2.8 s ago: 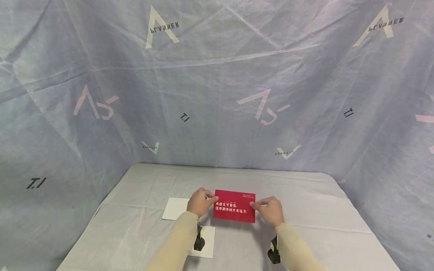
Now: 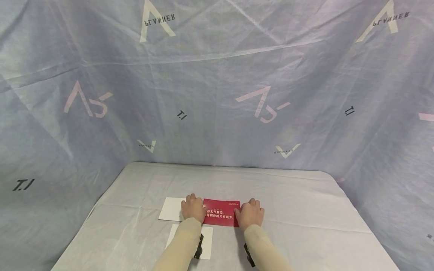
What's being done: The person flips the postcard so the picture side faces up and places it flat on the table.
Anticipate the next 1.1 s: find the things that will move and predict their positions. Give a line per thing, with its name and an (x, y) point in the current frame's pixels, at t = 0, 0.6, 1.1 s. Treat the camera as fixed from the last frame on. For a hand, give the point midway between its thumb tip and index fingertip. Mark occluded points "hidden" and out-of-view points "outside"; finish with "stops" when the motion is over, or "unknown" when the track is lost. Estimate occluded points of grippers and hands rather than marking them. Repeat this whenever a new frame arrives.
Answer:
right hand: (238, 213) (239, 214) (247, 206)

